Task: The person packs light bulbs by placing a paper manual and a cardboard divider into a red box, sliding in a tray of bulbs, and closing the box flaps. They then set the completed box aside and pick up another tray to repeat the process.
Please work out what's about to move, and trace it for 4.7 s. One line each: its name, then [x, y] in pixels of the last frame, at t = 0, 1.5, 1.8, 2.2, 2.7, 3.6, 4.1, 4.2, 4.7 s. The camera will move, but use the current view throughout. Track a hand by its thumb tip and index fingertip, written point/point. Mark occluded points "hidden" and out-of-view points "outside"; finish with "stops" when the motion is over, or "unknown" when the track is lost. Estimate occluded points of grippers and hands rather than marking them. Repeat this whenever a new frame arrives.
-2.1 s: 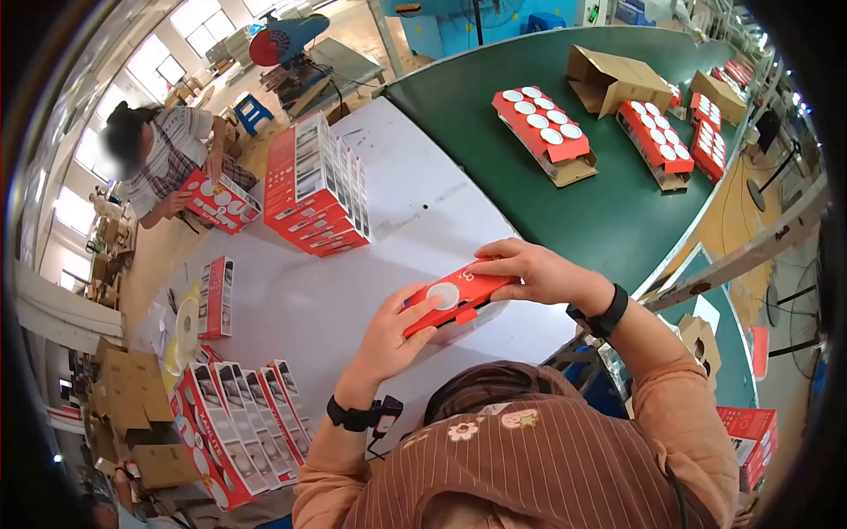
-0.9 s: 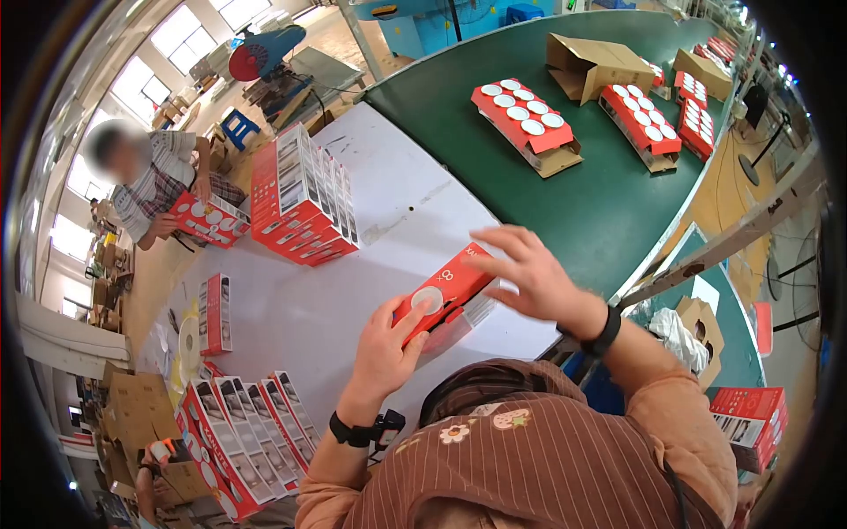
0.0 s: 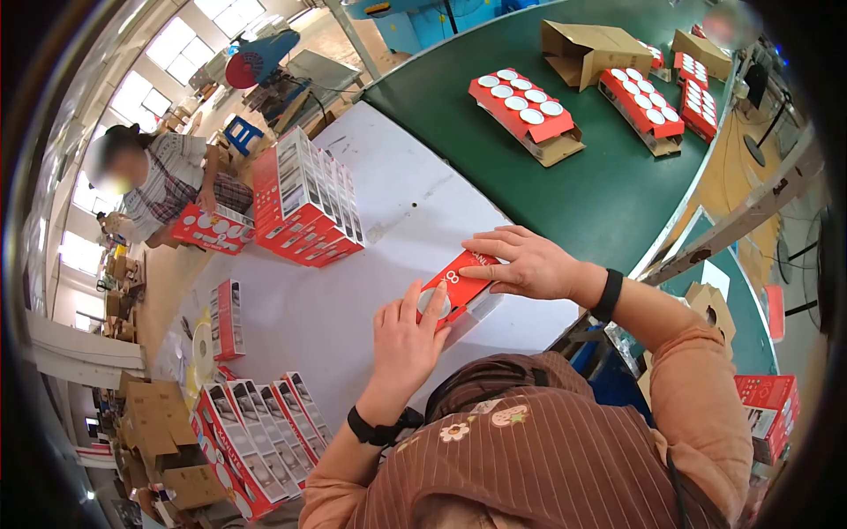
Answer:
left hand: [446, 333]/[440, 288] [451, 317]/[432, 271] [450, 318]/[432, 272] [450, 317]/[431, 272] [457, 317]/[434, 273] [464, 309]/[452, 270] stops
right hand: [494, 296]/[466, 277] [465, 299]/[469, 301] [466, 300]/[469, 300] [465, 297]/[471, 301] [471, 305]/[470, 299] [486, 310]/[476, 301] stops

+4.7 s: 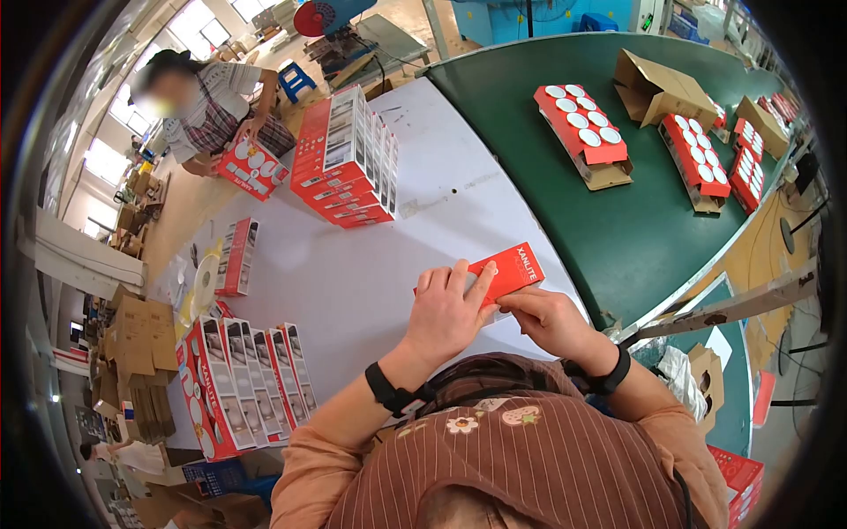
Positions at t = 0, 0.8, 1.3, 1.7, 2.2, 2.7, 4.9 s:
closed red light bulb box: [487, 280] [485, 283] [485, 282] [463, 295] [443, 282] [445, 285] hidden
red windowed Xanlite box: [585, 156] [585, 156] [585, 156] [585, 156] [585, 156] [585, 156] [599, 135]
left hand: [489, 309]/[490, 267] [485, 311]/[485, 269] [486, 308]/[482, 268] [465, 311]/[451, 265] [432, 307]/[423, 259] [434, 309]/[421, 268] [414, 320]/[404, 296]
right hand: [514, 315]/[502, 304] [515, 318]/[504, 306] [528, 311]/[518, 301] [529, 287]/[519, 285] [532, 278]/[523, 274] [485, 289]/[468, 244] [582, 185]/[590, 185]

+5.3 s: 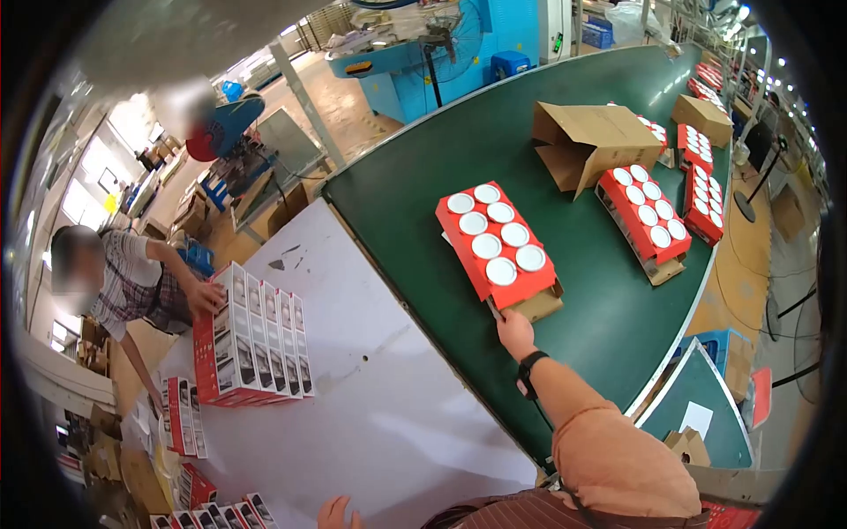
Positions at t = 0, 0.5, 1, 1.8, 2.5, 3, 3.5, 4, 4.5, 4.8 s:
red tray of eight bulbs: [495, 238] [456, 381] [464, 392] [477, 374] [452, 391] [394, 438] [387, 465] [401, 461] [413, 451] [420, 447]
red windowed Xanlite box: [506, 275] [466, 417] [465, 431] [463, 418] [461, 431] [455, 406] stops
left hand: [353, 513]/[345, 498] [405, 451]/[392, 434] [421, 414]/[422, 407] [303, 488]/[303, 484] [403, 416]/[401, 407] [351, 466]/[353, 455] [363, 480]/[361, 479] [363, 445]/[365, 449] [370, 449]/[367, 453] [380, 451]/[378, 456]
right hand: [500, 318]/[501, 319] [460, 481]/[461, 479] [492, 392]/[496, 373] [485, 372]/[488, 368] [462, 386]/[460, 377] [404, 430]/[414, 440] [392, 454]/[408, 450] [385, 432]/[402, 419] [403, 428]/[414, 411] [417, 424]/[427, 410]

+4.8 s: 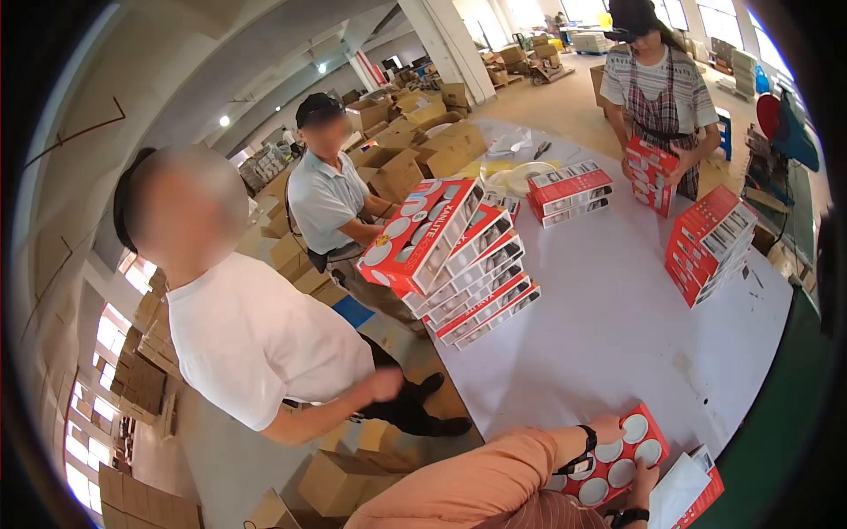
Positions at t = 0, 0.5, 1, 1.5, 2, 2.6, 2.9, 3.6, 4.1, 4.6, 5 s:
red tray of eight bulbs: [609, 459] [609, 462] [607, 470] [603, 466] [600, 471] [610, 468] [620, 468] [619, 479] [611, 480] stops
red windowed Xanlite box: [690, 492] [690, 492] [690, 492] [690, 492] [690, 492] [690, 492] [690, 492] [690, 492] [672, 523] [683, 506] [690, 513]
white paper manual: [679, 489] [679, 489] [679, 489] [679, 489] [681, 497] [686, 484] [688, 488] [693, 488] [684, 458] [654, 427] [727, 438]
left hand: [624, 432]/[613, 426] [614, 440]/[607, 434] [613, 445]/[607, 440] [617, 210]/[600, 170] [625, 427]/[621, 403] [622, 438]/[634, 408] [632, 442]/[650, 415] [634, 482]/[649, 458] [654, 459]/[664, 439] [616, 443]/[637, 427] [684, 525]/[711, 468]
right hand: [639, 458]/[648, 463] [639, 461]/[644, 469] [636, 469]/[641, 477] [630, 483]/[642, 483] [629, 491]/[646, 488] [660, 502]/[688, 498] [642, 504]/[673, 493] [689, 500]/[689, 498] outside/[675, 521] outside/[660, 526] [702, 522]/[701, 526]

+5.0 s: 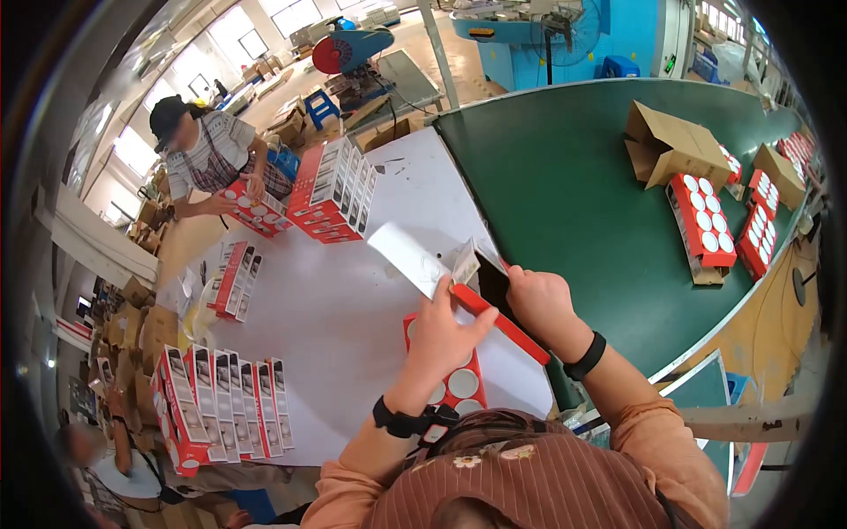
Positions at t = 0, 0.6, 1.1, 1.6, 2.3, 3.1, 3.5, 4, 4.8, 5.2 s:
red tray of eight bulbs: [443, 370] [443, 370] [443, 370] [443, 370] [443, 370] [443, 370] [443, 370] [443, 370] [448, 375] [417, 396]
red windowed Xanlite box: [492, 302] [478, 307] [493, 308] [513, 291] [527, 315] [532, 279] [486, 254] [481, 255] [482, 277] [482, 277]
white paper manual: [410, 259] [402, 238] [455, 223] [516, 231] [493, 266] [499, 232] [330, 270] [357, 425] [407, 370] [395, 401]
left hand: [487, 314]/[442, 279] [442, 287]/[447, 268] [472, 272]/[482, 263] [510, 305]/[492, 282] [497, 324]/[488, 327] [486, 289]/[484, 275] [325, 310]/[302, 280] [333, 410]/[342, 406] [408, 336]/[406, 321] [382, 372]/[378, 363]
right hand: [516, 287]/[521, 287] [516, 294]/[516, 285] [553, 270]/[561, 224] [557, 264]/[553, 253] [575, 271]/[556, 257] [525, 306]/[522, 304] [501, 281]/[499, 281] [503, 293]/[501, 285] [466, 362]/[476, 349] [436, 388]/[442, 382]

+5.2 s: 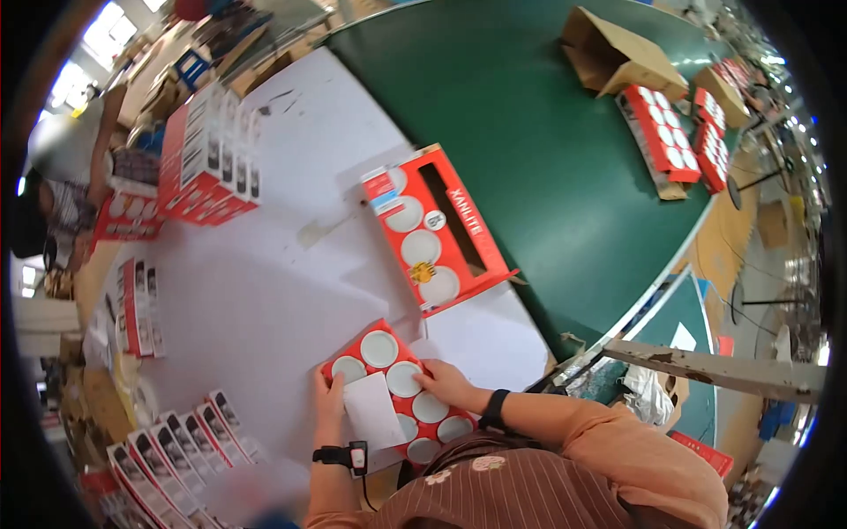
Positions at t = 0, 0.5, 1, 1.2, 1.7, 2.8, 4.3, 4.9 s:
red tray of eight bulbs: [394, 394] [426, 404] [499, 383] [490, 374] [468, 351] [447, 314] [456, 338] [462, 346]
red windowed Xanlite box: [434, 229] [434, 229] [434, 229] [434, 229] [434, 229] [410, 196] [445, 320] [447, 322]
white paper manual: [373, 411] [417, 431] [483, 397] [471, 379] [453, 376] [406, 355] [363, 438] hidden
left hand: [339, 373]/[330, 362] [377, 390]/[361, 373] [461, 348]/[442, 325] [447, 333]/[431, 315] [424, 333]/[408, 315] [395, 307]/[390, 301] [419, 414]/[419, 409] [460, 397]/[447, 382]
right hand: [413, 377]/[415, 364] [460, 392]/[460, 384] [527, 372]/[527, 371] [519, 356]/[521, 359] [493, 321]/[497, 326] [485, 259]/[476, 254] [531, 364]/[517, 362] [497, 370]/[509, 352]

